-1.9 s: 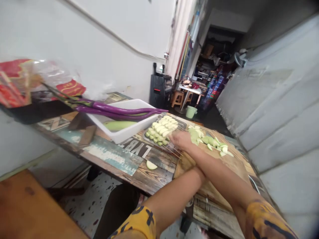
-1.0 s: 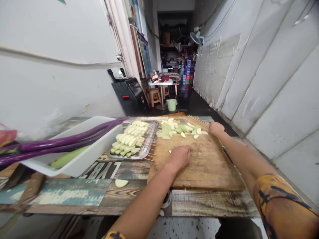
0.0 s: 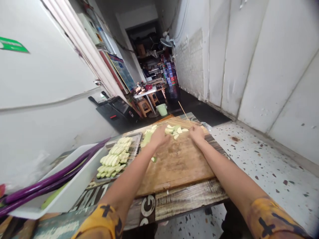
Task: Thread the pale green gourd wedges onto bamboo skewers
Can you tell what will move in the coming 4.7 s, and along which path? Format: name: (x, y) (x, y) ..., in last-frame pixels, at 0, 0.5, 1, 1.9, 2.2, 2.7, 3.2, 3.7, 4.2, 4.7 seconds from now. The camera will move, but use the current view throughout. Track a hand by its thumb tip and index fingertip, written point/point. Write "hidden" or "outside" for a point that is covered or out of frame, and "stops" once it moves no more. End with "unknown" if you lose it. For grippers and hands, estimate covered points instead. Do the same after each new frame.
left hand: (171, 135)/(168, 127) (180, 129)/(177, 126) (178, 132)/(175, 130) unknown

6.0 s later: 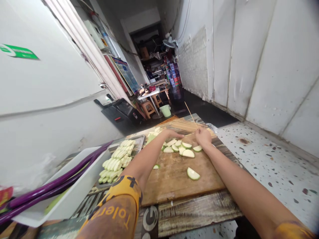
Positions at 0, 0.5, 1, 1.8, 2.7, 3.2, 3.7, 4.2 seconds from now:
left hand: (183, 137)/(177, 135) (185, 136)/(179, 137) (178, 140)/(175, 138) (166, 142)/(169, 142) (176, 140)/(171, 139) (173, 137)/(172, 138) (167, 146)/(163, 143) (193, 181)/(194, 169)

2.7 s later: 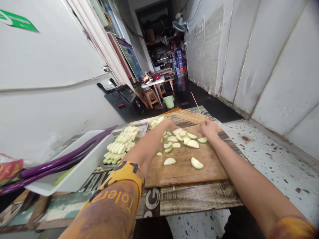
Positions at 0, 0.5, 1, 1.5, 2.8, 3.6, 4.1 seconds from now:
bamboo skewer: (199, 109) (199, 109) (199, 108) (200, 109) (164, 154) (163, 153) (162, 152)
pale green gourd wedge: (197, 163) (197, 163) (197, 163) (196, 162) (151, 129) (145, 128) (144, 128)
left hand: (181, 130)/(175, 129) (178, 126)/(176, 127) (172, 135)/(168, 132) (198, 170)/(198, 159) (147, 131)/(147, 129) (136, 130)/(139, 128) (137, 130)/(139, 128)
right hand: (204, 123)/(202, 126) (204, 123)/(202, 126) (204, 123)/(202, 126) (204, 123)/(202, 126) (167, 157)/(165, 155) unknown

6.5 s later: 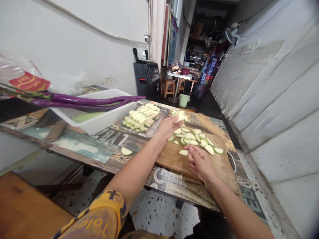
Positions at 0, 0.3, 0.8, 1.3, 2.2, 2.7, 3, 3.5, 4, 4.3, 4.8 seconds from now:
bamboo skewer: (190, 150) (191, 150) (188, 146) (192, 144) (197, 134) (202, 139) (202, 137) (198, 135) (203, 136) (195, 139) (195, 138)
pale green gourd wedge: (180, 119) (182, 119) (183, 120) (188, 122) (197, 130) (203, 135) (204, 135) (200, 133) (174, 115) (177, 116) (179, 116)
left hand: (179, 117)/(179, 118) (180, 117)/(180, 119) (182, 119)/(181, 120) (187, 120)/(188, 121) unknown
right hand: (189, 147)/(186, 149) (190, 146)/(187, 149) (189, 149)/(186, 149) (193, 142)/(189, 145) (199, 141)/(194, 143) (201, 144)/(197, 139) (203, 144)/(198, 145) (200, 143)/(196, 139) (205, 142)/(201, 140) (199, 145)/(195, 139) (199, 145)/(194, 139)

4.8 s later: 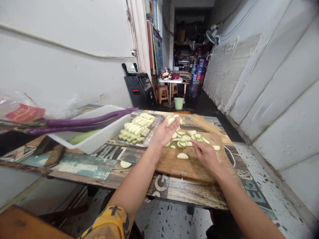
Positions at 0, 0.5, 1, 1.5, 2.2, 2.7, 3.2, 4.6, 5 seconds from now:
bamboo skewer: (189, 139) (190, 140) (190, 139) (189, 140) (186, 146) (191, 153) (188, 142) (188, 142) (192, 142)
pale green gourd wedge: (171, 121) (171, 120) (171, 121) (171, 120) (174, 122) (177, 123) (179, 122) (178, 121) (183, 124)
left hand: (168, 119)/(173, 117) (168, 119)/(174, 118) (168, 119)/(173, 117) (168, 119)/(173, 117) (174, 121)/(175, 118) (176, 121)/(180, 121) (177, 121)/(182, 118) (175, 120)/(178, 120) (179, 123)/(184, 121)
right hand: (194, 145)/(189, 141) (194, 145)/(189, 141) (194, 146)/(188, 140) (194, 146)/(188, 140) (190, 147)/(186, 149) (189, 146)/(186, 150) (191, 146)/(188, 145) (192, 145)/(187, 143) (195, 148)/(191, 150)

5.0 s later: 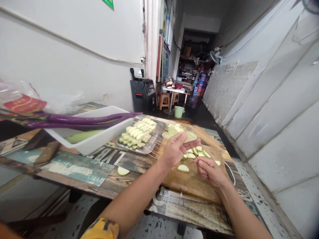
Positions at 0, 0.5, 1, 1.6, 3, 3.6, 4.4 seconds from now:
pale green gourd wedge: (190, 137) (191, 137) (184, 132) (190, 137) (184, 132) stops
left hand: (187, 135)/(192, 134) (188, 136)/(193, 135) (181, 131)/(184, 131) (186, 135)/(190, 133) (183, 132)/(185, 130) (185, 133)/(188, 131) (184, 133)/(188, 131)
right hand: (199, 162)/(193, 163) (198, 161)/(193, 162) (197, 160)/(193, 153) (197, 159)/(193, 154) (195, 159)/(190, 159) stops

